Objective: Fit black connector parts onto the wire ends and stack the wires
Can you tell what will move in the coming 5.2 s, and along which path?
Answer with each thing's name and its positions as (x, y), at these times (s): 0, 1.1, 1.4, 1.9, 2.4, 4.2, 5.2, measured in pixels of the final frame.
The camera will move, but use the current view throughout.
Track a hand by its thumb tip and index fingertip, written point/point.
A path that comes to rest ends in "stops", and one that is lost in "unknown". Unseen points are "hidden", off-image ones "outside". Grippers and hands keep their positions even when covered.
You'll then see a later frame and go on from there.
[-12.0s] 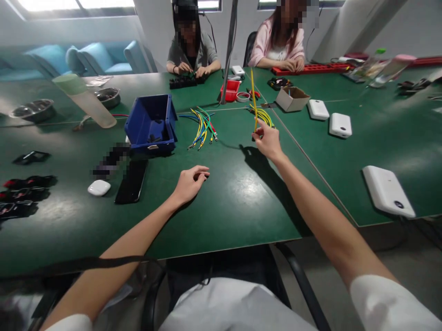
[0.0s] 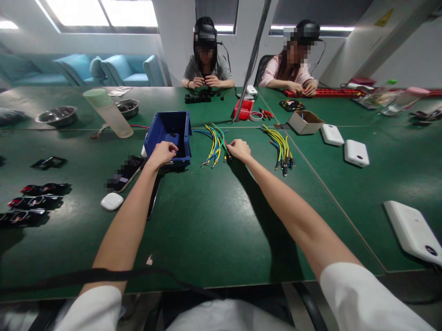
short red wire: (227, 149) (236, 160) (235, 163) (245, 171) (245, 172) hidden (234, 175)
small black connector sleeve: hidden hidden hidden hidden hidden (194, 170) (201, 180)
left hand: (175, 155)/(178, 151) (176, 158)/(178, 153) (176, 157)/(178, 153) (175, 154)/(177, 151) (177, 153)/(178, 150) (199, 170)/(196, 166) (208, 183)/(205, 179)
right hand: (229, 147)/(230, 148) (234, 160)/(239, 165) (231, 173)/(236, 173) (228, 177)/(232, 176) (230, 171)/(231, 175) unknown

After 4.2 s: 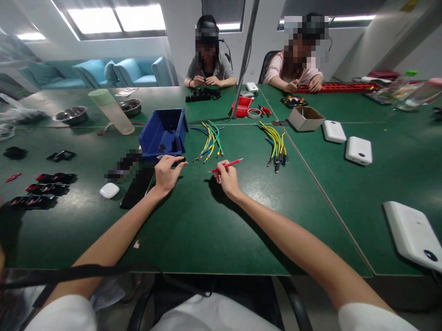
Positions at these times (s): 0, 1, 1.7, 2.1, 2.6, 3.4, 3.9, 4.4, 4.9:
short red wire: hidden (218, 168) (215, 168) (209, 170) stops
small black connector sleeve: (181, 163) (189, 174) stops
left hand: (186, 163)/(184, 159) (195, 177)/(193, 173) (190, 174)/(193, 172) (188, 173)/(191, 172) (191, 174)/(192, 173) stops

